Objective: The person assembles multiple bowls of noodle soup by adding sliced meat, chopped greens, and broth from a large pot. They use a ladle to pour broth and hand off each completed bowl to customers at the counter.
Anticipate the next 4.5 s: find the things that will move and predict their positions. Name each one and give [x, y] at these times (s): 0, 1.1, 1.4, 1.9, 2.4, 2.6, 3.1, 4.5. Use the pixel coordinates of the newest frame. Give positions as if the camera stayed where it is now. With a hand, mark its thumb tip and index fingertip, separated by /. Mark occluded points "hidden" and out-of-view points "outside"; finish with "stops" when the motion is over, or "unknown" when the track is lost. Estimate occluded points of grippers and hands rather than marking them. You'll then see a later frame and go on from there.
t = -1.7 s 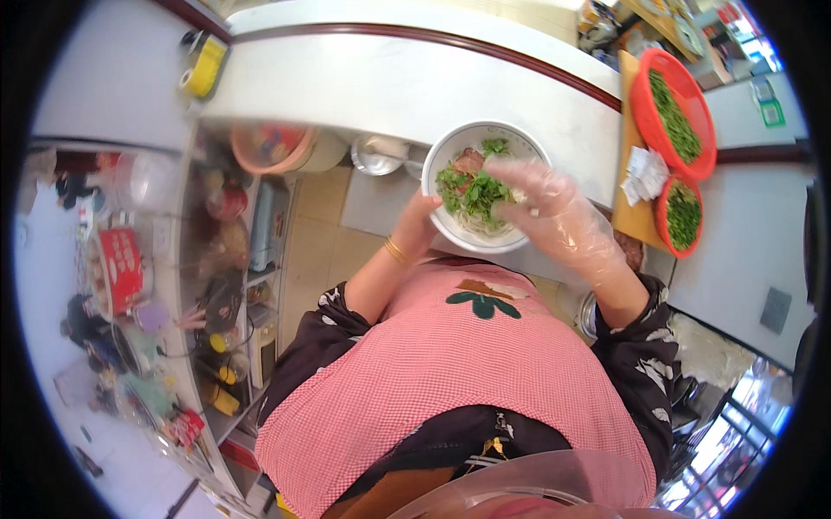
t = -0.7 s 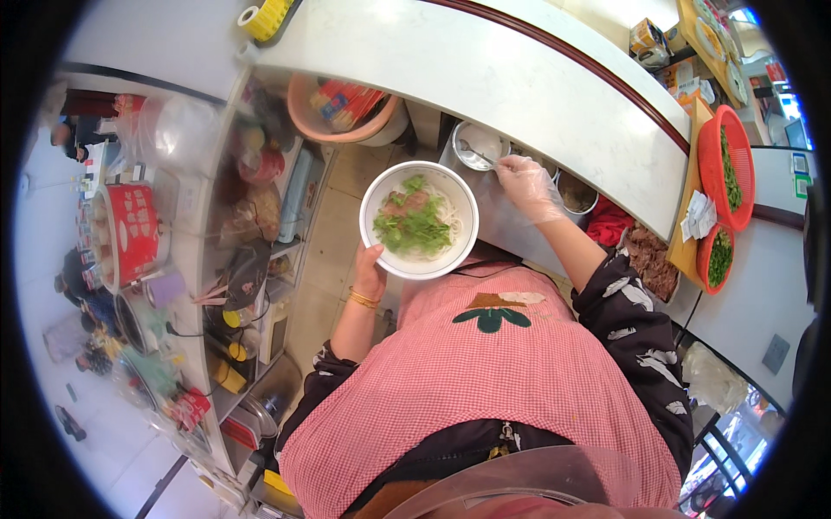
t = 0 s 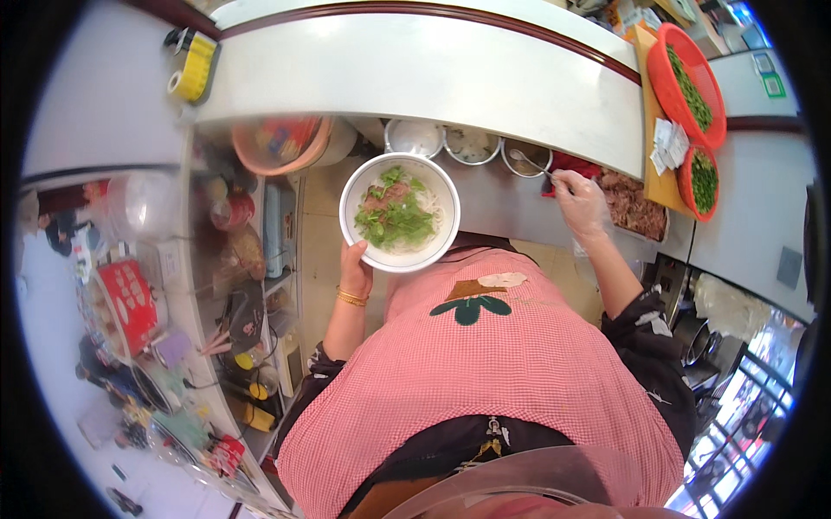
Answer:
white bowl of noodles with meat and greens: [400, 213] [418, 203] [429, 197] [406, 201] [386, 233] [389, 235] [390, 209] [554, 285]
small metal seasoning spoon: [534, 165] [502, 188] [490, 192] [552, 177] [423, 155] [421, 156] [471, 171] hidden
left hand: [363, 241]/[363, 218] [382, 232]/[377, 208] [390, 226]/[387, 200] [370, 233]/[371, 209] [357, 269]/[354, 245] [360, 270]/[357, 247] [361, 244]/[353, 220] [521, 214]/[554, 223]
right hand: [557, 177]/[555, 172] [546, 208]/[538, 205] [533, 209]/[526, 205] [569, 204]/[567, 193] [444, 164]/[441, 160] [446, 162]/[444, 159] [504, 192]/[497, 179] [619, 433]/[624, 424]

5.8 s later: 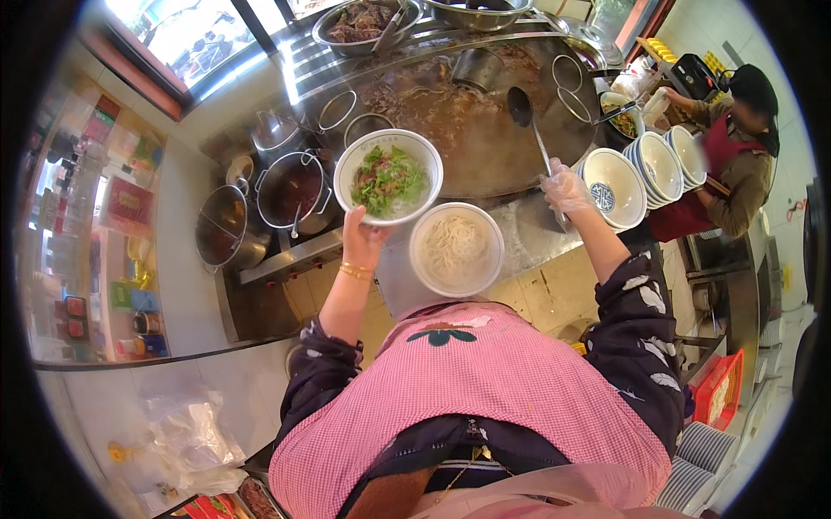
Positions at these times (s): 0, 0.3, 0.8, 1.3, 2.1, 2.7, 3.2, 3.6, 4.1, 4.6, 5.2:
long metal ladle: [538, 140] [530, 154] [510, 166] [461, 182] [470, 153] [469, 159] [464, 154] [476, 129] [457, 183] [475, 156] [520, 159]
left hand: [360, 209]/[364, 195] [373, 193]/[375, 185] [372, 196]/[376, 191] [377, 191]/[377, 189] [376, 200]/[374, 195] [373, 201]/[375, 193] [377, 200]/[376, 192] [378, 196]/[382, 189] stops
right hand: [541, 176]/[543, 174] [530, 182]/[534, 184] [541, 207]/[534, 191] [535, 242]/[516, 220] [532, 234]/[521, 207] [479, 181]/[482, 177] [497, 182]/[488, 170] [532, 175]/[513, 158] [534, 257]/[517, 230] [548, 244]/[538, 210] [525, 189]/[531, 192]

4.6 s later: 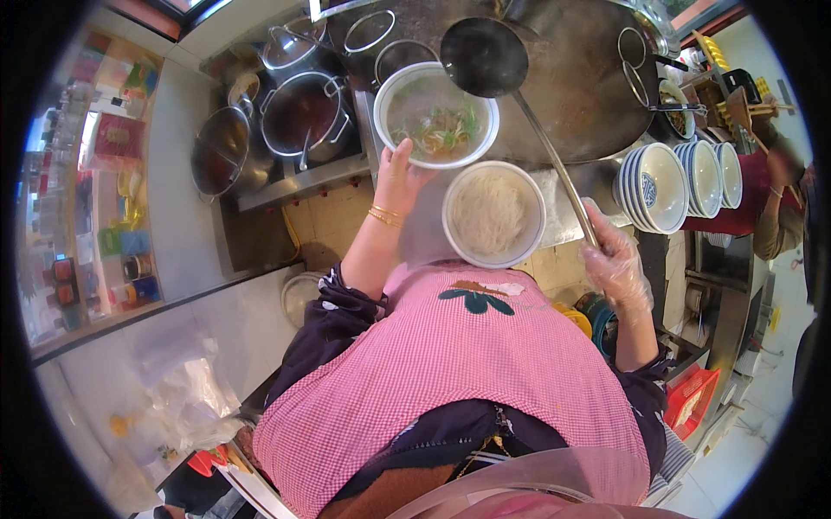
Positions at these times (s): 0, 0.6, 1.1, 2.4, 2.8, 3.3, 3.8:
white bowl of noodles with meat and greens: [435, 115] [440, 113] [439, 113] [394, 157] [332, 230] [320, 326] [334, 421]
white blue-rimmed bowl of noodles: [493, 214] [493, 214] [493, 214] [493, 214] [493, 214] [496, 197] [480, 239]
long metal ladle: [536, 128] [575, 129] [579, 134] [447, 61] [392, 85] [399, 113] [399, 113]
left hand: [404, 140]/[409, 130] [403, 139]/[412, 128] [406, 140]/[411, 129] [385, 179]/[388, 157] [324, 258]/[330, 235] [321, 357]/[316, 326] [359, 429]/[348, 404]
right hand: [588, 245]/[587, 203] [570, 158]/[574, 162] [624, 208]/[608, 180] [502, 127]/[498, 93] [411, 140]/[422, 105] [527, 204]/[546, 188] [516, 238]/[514, 218]

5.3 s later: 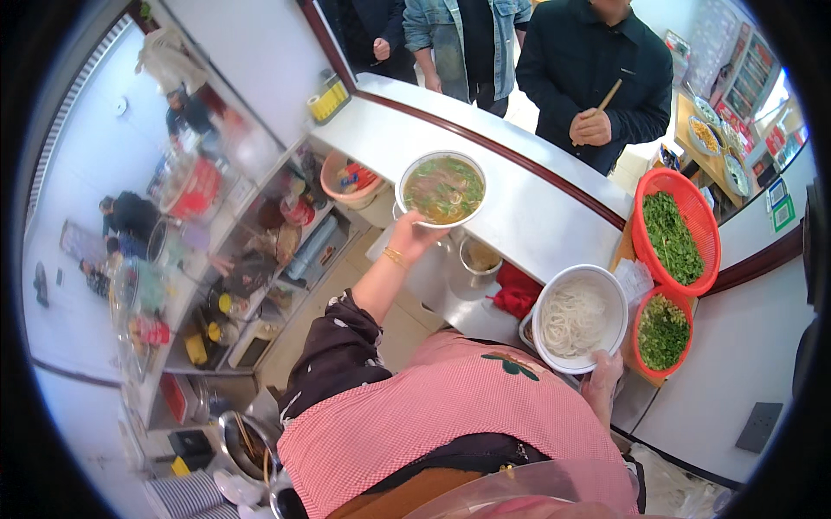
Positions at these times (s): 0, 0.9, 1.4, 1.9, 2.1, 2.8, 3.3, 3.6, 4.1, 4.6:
white bowl of noodles with meat and greens: [441, 189] [435, 118] [435, 118] [435, 118] [435, 118] [435, 118] hidden hidden hidden hidden
white blue-rimmed bowl of noodles: [579, 319] [536, 284] [507, 282] [519, 296] [522, 304] [511, 298] [516, 302] [516, 301] [515, 299] [521, 289]
left hand: [423, 216]/[432, 202] [423, 180]/[439, 189] [474, 270]/[493, 259] [489, 276]/[506, 269] [492, 283]/[510, 276] [480, 277]/[499, 268] [486, 281]/[506, 275] [486, 281]/[506, 272] [483, 280]/[502, 269] [487, 274]/[503, 257]
right hand: [595, 354]/[603, 334] [546, 327]/[555, 316] [547, 343]/[552, 339] [594, 374]/[601, 373] [603, 363]/[610, 364] [573, 365]/[576, 369] [551, 353]/[580, 350] [560, 358]/[569, 353] [564, 342]/[567, 344] [558, 332]/[558, 325]

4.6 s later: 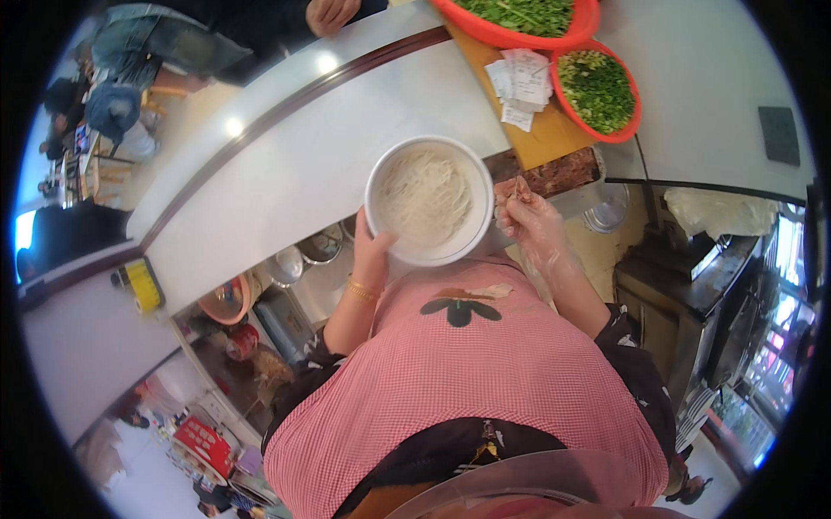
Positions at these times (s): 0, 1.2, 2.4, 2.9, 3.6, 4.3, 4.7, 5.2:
white blue-rimmed bowl of noodles: [430, 201] [396, 206] [409, 199] [404, 184] [426, 152] [458, 106] [457, 97] [389, 219]
portion of sliced meat: [514, 191] [392, 208] [404, 199] [398, 186] [420, 154] [451, 110] [447, 99] [380, 223]
portion of sliced meat: hidden hidden [439, 171] [400, 169] [439, 137] [471, 93] [470, 93] [384, 216]
handful of chopped greens: hidden hidden hidden hidden hidden outside [459, 44] [373, 219]
left hand: [392, 235]/[381, 198] [356, 246]/[353, 210] [373, 238]/[362, 202] [365, 231]/[359, 189] [387, 195]/[381, 151] [419, 149]/[406, 116] [420, 139]/[407, 108] [365, 268]/[352, 228]
right hand: [507, 200]/[498, 191] [484, 180]/[480, 174] [460, 170]/[453, 166] [432, 212]/[413, 157] [510, 49]/[508, 13] outside [490, 48]/[458, 30] [401, 256]/[368, 246]

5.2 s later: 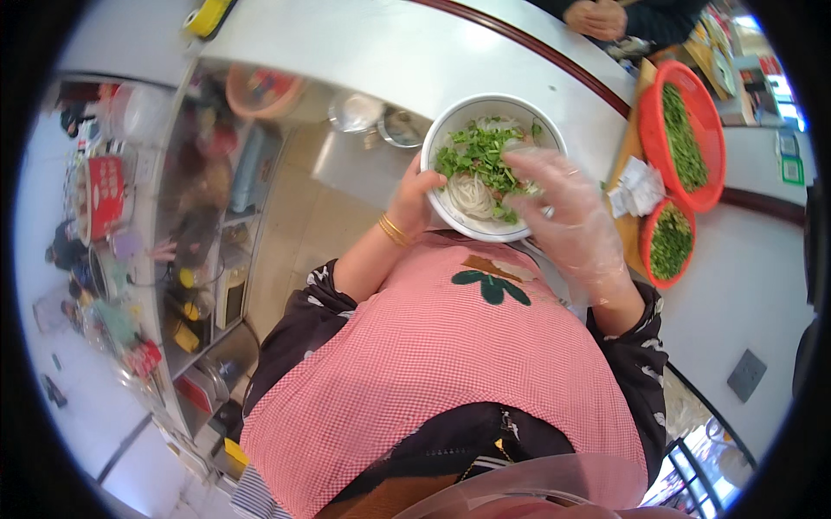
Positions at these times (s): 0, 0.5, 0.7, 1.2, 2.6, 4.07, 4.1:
white blue-rimmed bowl of noodles: [493, 167] [337, 202] [330, 203] [340, 195] [338, 195] [319, 194] [319, 195]
small metal seasoning spoon: hidden [420, 135] [436, 140] [463, 161] [387, 129] [372, 122] [372, 123]
portion of sliced meat: [470, 163] [357, 187] [350, 187] [363, 180] [358, 184] [335, 175] [336, 176]
portion of sliced meat: [478, 162] [357, 177] [350, 177] [362, 171] [356, 174] [333, 167] [332, 168]
handful of chopped greens: [482, 154] [329, 197] [322, 200] [333, 188] [333, 191] [315, 190] [315, 191]
left hand: [442, 178]/[453, 144] [298, 224]/[308, 203] [288, 222]/[301, 205] [298, 213]/[307, 196] [305, 218]/[305, 193] [292, 229]/[291, 208] [293, 230]/[293, 209]
right hand: [528, 196]/[522, 164] [457, 160]/[477, 139] [454, 155]/[480, 147] [472, 174]/[475, 168] [409, 144]/[409, 142] [380, 131]/[385, 135] [381, 130]/[386, 133]

